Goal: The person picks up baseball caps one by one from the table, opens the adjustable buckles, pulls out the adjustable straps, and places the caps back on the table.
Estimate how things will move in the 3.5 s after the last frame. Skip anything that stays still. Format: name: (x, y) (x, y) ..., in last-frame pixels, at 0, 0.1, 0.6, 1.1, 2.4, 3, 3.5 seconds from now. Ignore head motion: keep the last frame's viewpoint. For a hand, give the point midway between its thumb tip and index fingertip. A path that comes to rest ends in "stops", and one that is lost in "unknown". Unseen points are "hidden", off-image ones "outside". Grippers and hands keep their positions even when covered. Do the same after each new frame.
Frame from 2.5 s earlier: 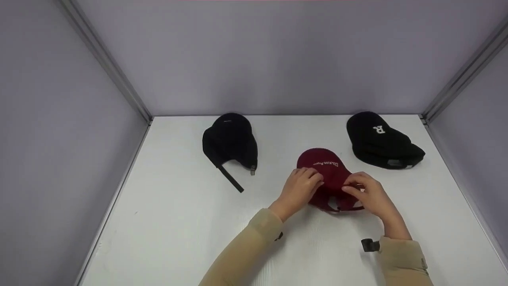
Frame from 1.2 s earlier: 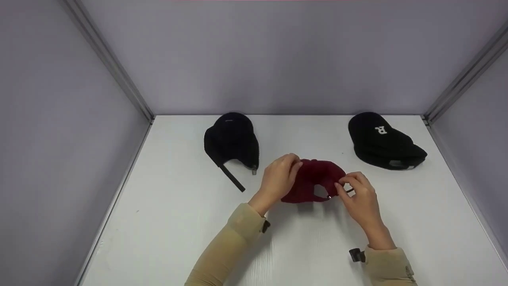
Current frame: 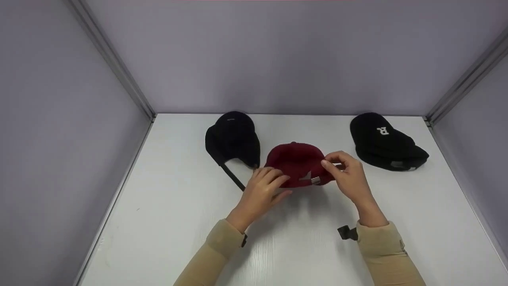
burgundy baseball cap: (298, 165) (298, 165) (298, 162) (297, 154) (299, 182) (299, 194) (299, 197)
left hand: (289, 184) (289, 184) (286, 177) (284, 164) (280, 155) (279, 161) (280, 165)
right hand: (321, 162) (321, 162) (324, 162) (335, 167) (325, 172) (324, 177) (325, 179)

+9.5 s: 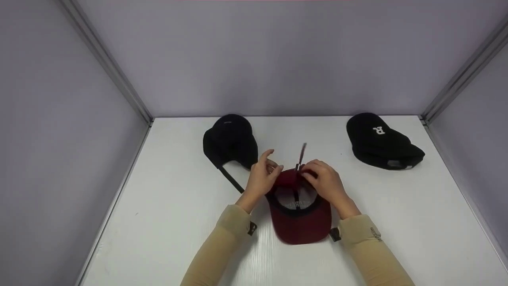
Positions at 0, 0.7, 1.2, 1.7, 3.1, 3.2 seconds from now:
left hand: (279, 159) (290, 180) (288, 179) (287, 177) (274, 171) (276, 173)
right hand: (300, 173) (300, 173) (304, 168) (305, 167) (314, 164) (313, 165)

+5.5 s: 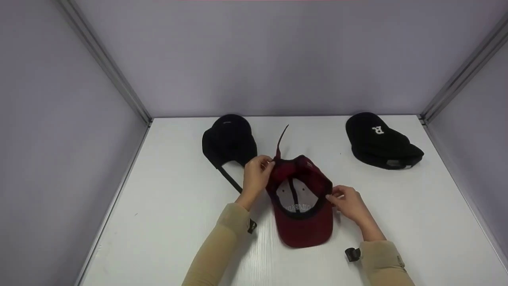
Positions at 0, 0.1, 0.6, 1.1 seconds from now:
burgundy baseball cap: (301, 201) (301, 201) (301, 194) (301, 181)
left hand: (272, 161) (272, 161) (274, 158) (277, 152)
right hand: (327, 195) (327, 196) (329, 193) (330, 184)

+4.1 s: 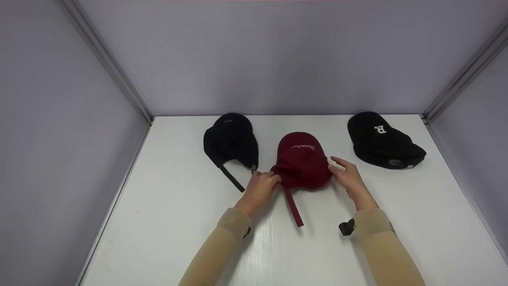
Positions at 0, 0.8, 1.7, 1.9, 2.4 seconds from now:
burgundy baseball cap: (302, 162) (303, 163) (292, 149) (290, 145) (285, 141)
left hand: (277, 183) (292, 176) (286, 160) (283, 156) (277, 152)
right hand: (330, 161) (321, 172) (309, 154) (307, 151) (300, 147)

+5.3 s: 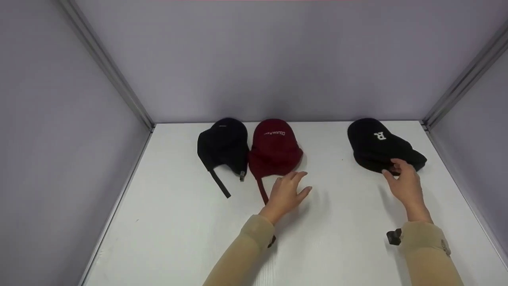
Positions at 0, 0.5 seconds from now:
right hand: (388, 165) (403, 157)

